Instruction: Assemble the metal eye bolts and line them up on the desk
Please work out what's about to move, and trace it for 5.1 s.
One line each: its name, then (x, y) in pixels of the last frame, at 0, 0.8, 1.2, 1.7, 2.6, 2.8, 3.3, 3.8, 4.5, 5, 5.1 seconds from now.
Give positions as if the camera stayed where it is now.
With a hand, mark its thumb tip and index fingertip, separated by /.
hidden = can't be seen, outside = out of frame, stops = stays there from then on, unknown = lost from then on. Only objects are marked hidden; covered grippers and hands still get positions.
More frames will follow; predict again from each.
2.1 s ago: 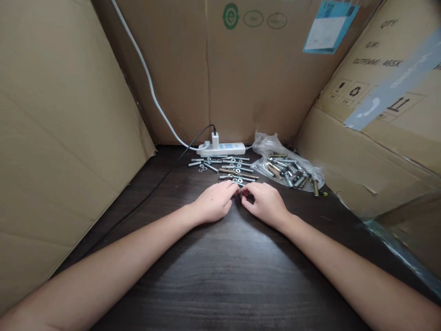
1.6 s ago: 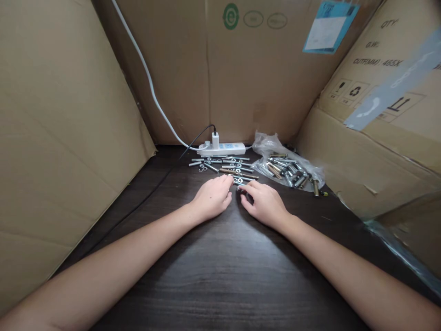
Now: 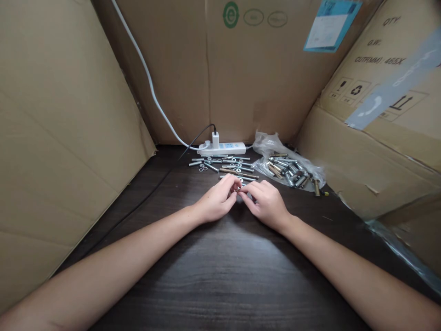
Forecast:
brass-colored expansion bolt: (317, 188) (317, 188) (317, 188) (317, 188) (318, 181) (316, 171) (244, 193) (249, 193) stops
left hand: (235, 193)/(241, 191) (229, 193)/(230, 192) (230, 193)/(233, 193) (231, 196)/(237, 197) (232, 200)/(233, 205) (232, 199)/(236, 203) (234, 190)/(238, 188) (239, 196)/(244, 191) (240, 194)/(239, 198) (236, 192)/(241, 192) (236, 195)/(243, 194)
right hand: (242, 195)/(240, 195) (247, 189)/(245, 192) (246, 189)/(244, 192) (267, 178)/(265, 179) (314, 185)/(321, 193) (312, 177)/(317, 180) (243, 197)/(242, 195) stops

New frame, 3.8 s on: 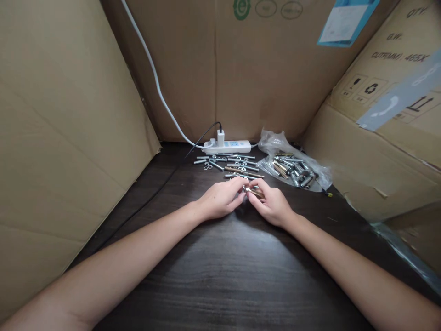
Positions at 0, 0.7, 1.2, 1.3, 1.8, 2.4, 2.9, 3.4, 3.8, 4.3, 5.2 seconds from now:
left hand: (245, 195)/(249, 190) (246, 194)/(245, 197) (243, 192)/(247, 192) (242, 195)/(249, 194) (243, 193)/(247, 192) (244, 191)/(243, 196) (243, 192)/(248, 193) (244, 191)/(247, 191) (243, 192)/(249, 192) (245, 193)/(242, 200) (243, 192)/(243, 195)

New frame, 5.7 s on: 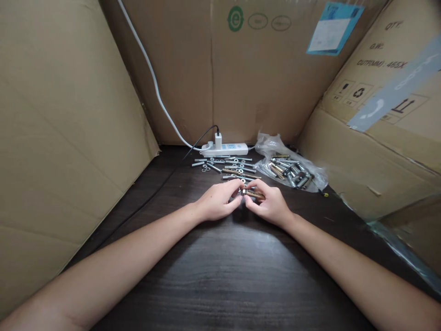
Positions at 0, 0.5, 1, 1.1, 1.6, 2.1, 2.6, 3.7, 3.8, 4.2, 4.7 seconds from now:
left hand: (242, 199)/(244, 195) (242, 198)/(246, 193) (242, 197)/(238, 201) (241, 197)/(237, 202) (241, 198)/(242, 195) (243, 194)/(243, 197) (242, 195)/(238, 202) (240, 187)/(242, 193) (240, 189)/(243, 192) (239, 191)/(243, 194) (235, 193)/(238, 199)
right hand: (246, 199)/(247, 191) (246, 200)/(246, 192) (245, 201)/(245, 194) (245, 203)/(245, 195) (246, 200)/(246, 193) (245, 200)/(246, 192) (245, 201)/(245, 194) (244, 199)/(243, 193) (244, 199)/(243, 192) (245, 199)/(244, 192) (244, 203)/(239, 197)

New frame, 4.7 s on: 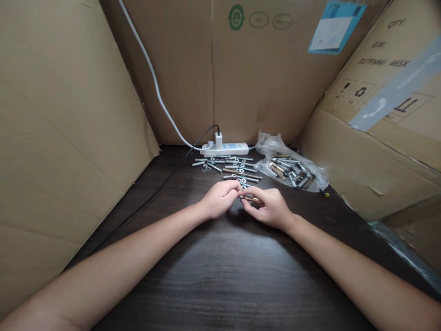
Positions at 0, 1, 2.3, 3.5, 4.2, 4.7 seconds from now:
left hand: (236, 193)/(238, 199) (229, 210)/(233, 211) (222, 206)/(225, 210) (221, 222)/(227, 217) stops
right hand: (244, 203)/(240, 197) (247, 195)/(248, 192) stops

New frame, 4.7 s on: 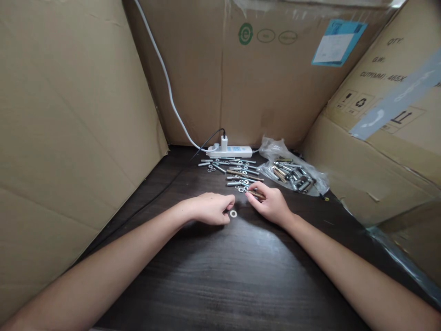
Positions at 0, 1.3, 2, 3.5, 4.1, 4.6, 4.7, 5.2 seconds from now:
brass-colored expansion bolt: (257, 194) (244, 210) (245, 212) (248, 211) (249, 208) (250, 210) (250, 210) (253, 207)
flat metal washer: (233, 214) (236, 214) (238, 216) (244, 214) (245, 213) stops
left hand: (225, 219)/(228, 213) (232, 201)/(229, 204) stops
right hand: (248, 196)/(249, 194) (242, 218)/(239, 210) (242, 220)/(240, 214) (248, 218)/(246, 213) (248, 218)/(247, 212) (249, 218)/(249, 213) (248, 218)/(250, 215) (251, 217)/(250, 210)

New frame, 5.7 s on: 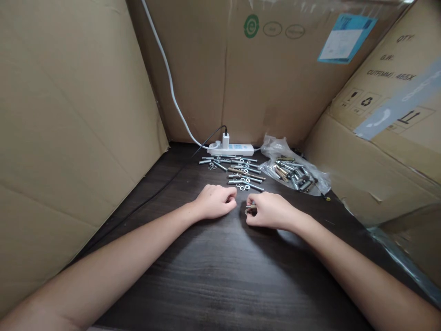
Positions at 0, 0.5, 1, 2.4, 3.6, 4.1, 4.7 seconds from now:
brass-colored expansion bolt: (252, 207) (251, 207) (252, 204) (244, 195) (202, 167) (201, 167) (215, 177)
flat metal washer: (247, 211) (247, 210) (247, 207) hidden hidden hidden (240, 196)
left hand: (233, 201)/(230, 204) (231, 202)/(229, 204) (232, 202)/(230, 204) (241, 198)/(239, 198) (197, 169)/(197, 169) (194, 170)/(197, 165) (206, 175)/(211, 177)
right hand: (250, 216)/(250, 210) (251, 217)/(250, 212) (252, 212)/(250, 206) (241, 199)/(243, 193) (219, 174)/(217, 174) (225, 175)/(223, 175) (243, 197)/(243, 198)

